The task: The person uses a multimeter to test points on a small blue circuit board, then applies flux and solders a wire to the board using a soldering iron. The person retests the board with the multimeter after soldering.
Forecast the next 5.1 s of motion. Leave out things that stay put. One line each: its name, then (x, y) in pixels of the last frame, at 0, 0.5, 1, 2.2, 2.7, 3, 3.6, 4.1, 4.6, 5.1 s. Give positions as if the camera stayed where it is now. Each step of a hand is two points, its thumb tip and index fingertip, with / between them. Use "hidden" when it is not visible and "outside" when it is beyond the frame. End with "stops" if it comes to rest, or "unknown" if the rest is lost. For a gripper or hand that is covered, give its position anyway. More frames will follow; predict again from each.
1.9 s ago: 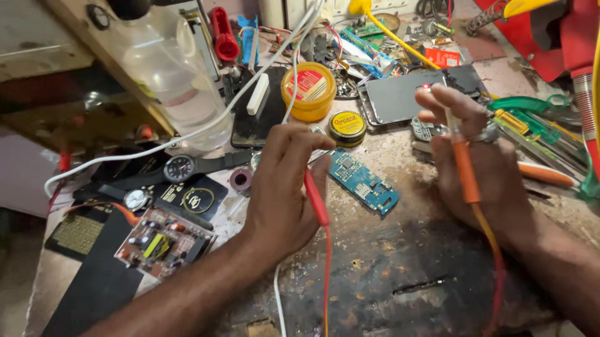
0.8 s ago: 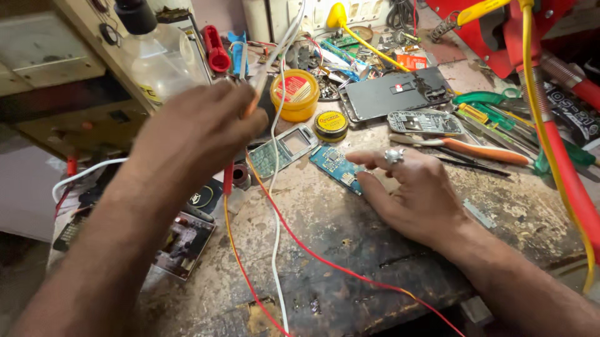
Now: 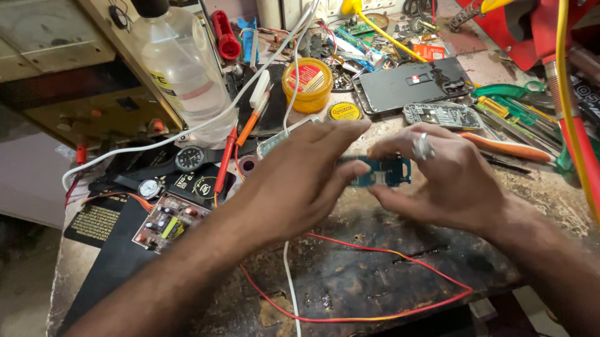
small blue circuit board: (375, 172) (343, 124) (337, 125) (351, 171) (369, 166) (365, 164) (372, 160) stops
yellow soldering iron: (494, 5) (494, 5) (494, 5) (494, 5) (494, 5) (494, 5) outside outside (474, 87) (455, 90)
left hand: (360, 173)/(368, 131) (341, 134)/(324, 102) (344, 131)/(303, 91) (351, 149)/(337, 125) (336, 146)/(338, 146) (336, 144)/(335, 147) (331, 154)/(324, 154) (329, 154)/(324, 152) (329, 149)/(326, 148) (329, 148)/(324, 146)
right hand: (374, 192)/(375, 155) (382, 145)/(380, 113) (381, 142)/(366, 136) (361, 160)/(353, 137) (371, 150)/(355, 145) (370, 147)/(362, 132) (456, 18)/outside (472, 18)/(474, 16) (452, 66)/(443, 67) (420, 68)/(423, 70)

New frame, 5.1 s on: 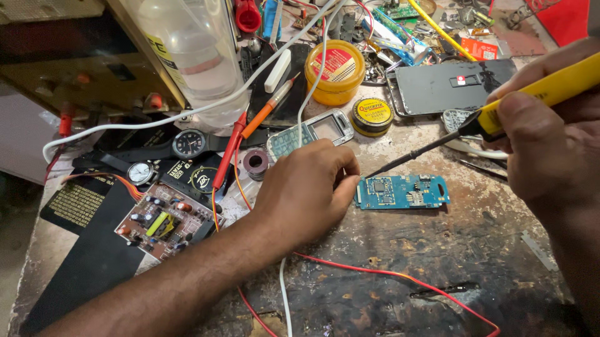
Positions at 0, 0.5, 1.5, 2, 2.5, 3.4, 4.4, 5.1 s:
yellow soldering iron: (511, 110) (503, 115) (523, 108) (558, 87) (563, 120) (498, 155) outside outside
left hand: (355, 182)/(349, 177) (354, 182)/(347, 179) (366, 224)/(358, 219) (358, 202)/(358, 196) (377, 161)/(384, 156) (390, 178)/(392, 165) (358, 168)/(353, 165) (360, 188)/(358, 181)
right hand: (516, 93)/(516, 95) (505, 97)/(511, 102) (514, 90)/(519, 96) (578, 73)/(556, 84) (468, 144)/(500, 114) (406, 181)/(450, 148) outside (556, 135)/(563, 108)

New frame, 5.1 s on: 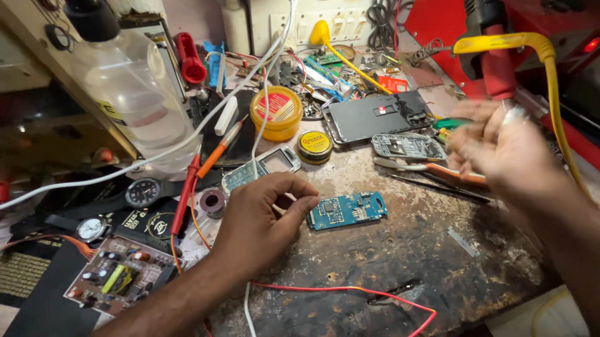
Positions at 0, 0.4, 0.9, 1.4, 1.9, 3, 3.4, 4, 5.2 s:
thin metal razor blade: (463, 242) (458, 240) (404, 245) (363, 241) (358, 234) (356, 238) (351, 237) (347, 238) (344, 238)
left hand: (315, 201)/(313, 196) (346, 245)/(343, 243) (339, 260)/(333, 257) (339, 256)/(332, 256) (347, 242)/(333, 244) (345, 244)/(336, 241) (345, 246)/(333, 244) (344, 244)/(332, 243) (339, 249)/(328, 245)
right hand: (455, 141)/(457, 121) (476, 258)/(452, 221) (421, 266)/(415, 239) (378, 255)/(373, 235) (373, 243)/(369, 225) (369, 254)/(370, 237) (364, 253)/(366, 237) (357, 251)/(359, 234) (356, 254)/(357, 234)

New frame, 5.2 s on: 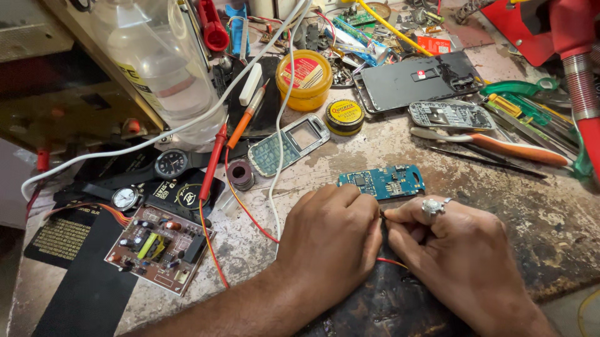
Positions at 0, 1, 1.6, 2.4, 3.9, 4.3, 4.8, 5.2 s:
thin metal razor blade: (382, 214) hidden hidden hidden hidden hidden hidden (422, 192)
left hand: (377, 226)/(365, 221) (379, 225)/(369, 222) (380, 229)/(369, 221) (384, 211)/(382, 203) (383, 194)/(380, 193) (383, 193)/(378, 194) (388, 199)/(380, 191) (397, 230)/(393, 223)
right hand: (394, 232)/(396, 211) (386, 225)/(398, 215) (408, 227)/(403, 208) (422, 221)/(417, 186) (408, 192)/(416, 151) (409, 196)/(417, 155) (405, 195)/(416, 167) (417, 225)/(427, 199)

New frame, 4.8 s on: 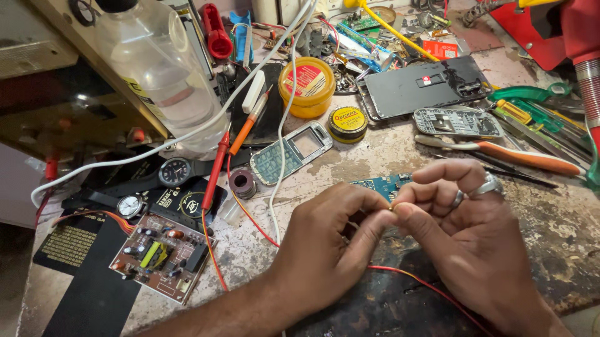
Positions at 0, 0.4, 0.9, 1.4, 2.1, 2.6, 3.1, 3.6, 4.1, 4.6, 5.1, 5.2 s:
thin metal razor blade: hidden (424, 208) (429, 204) (429, 204) (432, 211) (440, 219) (443, 222) (445, 223) (443, 229) (396, 226) (389, 226) (390, 225)
left hand: (387, 217)/(379, 208) (397, 250)/(392, 241) (400, 246)/(394, 241) (397, 254)/(393, 244) (391, 254)/(392, 246) (378, 259)/(381, 246) (376, 258)/(380, 247) (387, 244)/(380, 240) (380, 247)/(380, 239) (383, 248)/(380, 244) (390, 236)/(374, 236) (389, 233)/(378, 234)
right hand: (406, 211)/(417, 182) (419, 242)/(429, 215) (423, 250)/(436, 222) (420, 254)/(422, 234) (452, 234)/(433, 207) (458, 240)/(432, 196) (459, 241)/(433, 209) (460, 248)/(436, 196) (451, 246)/(441, 218) (413, 244)/(409, 225) (402, 238)/(404, 221) (401, 237)/(402, 221)

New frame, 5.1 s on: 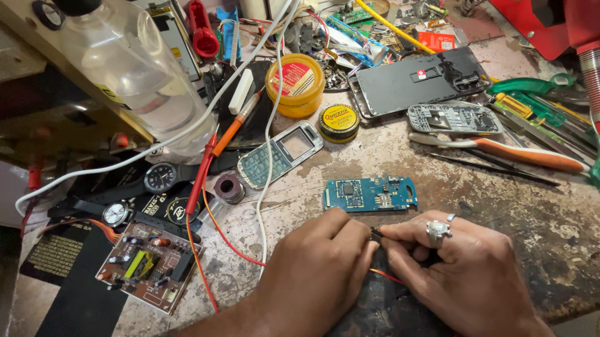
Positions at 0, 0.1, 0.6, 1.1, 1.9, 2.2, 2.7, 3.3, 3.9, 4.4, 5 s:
thin metal razor blade: (376, 234) (376, 232) (413, 206) (390, 224) (386, 225) (378, 229) (375, 228) stops
left hand: (374, 247)/(358, 247) (374, 244)/(362, 243) (362, 243)/(359, 239) (353, 249)/(358, 236) (355, 245)/(363, 229) (366, 239)/(363, 234) (357, 246)/(360, 234) (357, 245)/(357, 237) (362, 243)/(358, 239) (358, 247)/(355, 243) (354, 247)/(354, 242)
right hand: (389, 246)/(391, 229) (389, 246)/(389, 228) (426, 225)/(421, 202) (406, 241)/(403, 222) (404, 244)/(403, 224) (395, 246)/(396, 226) (388, 248)/(387, 229) (385, 249)/(387, 229) (383, 245)/(389, 231) (384, 249)/(391, 235) (382, 249)/(388, 237)

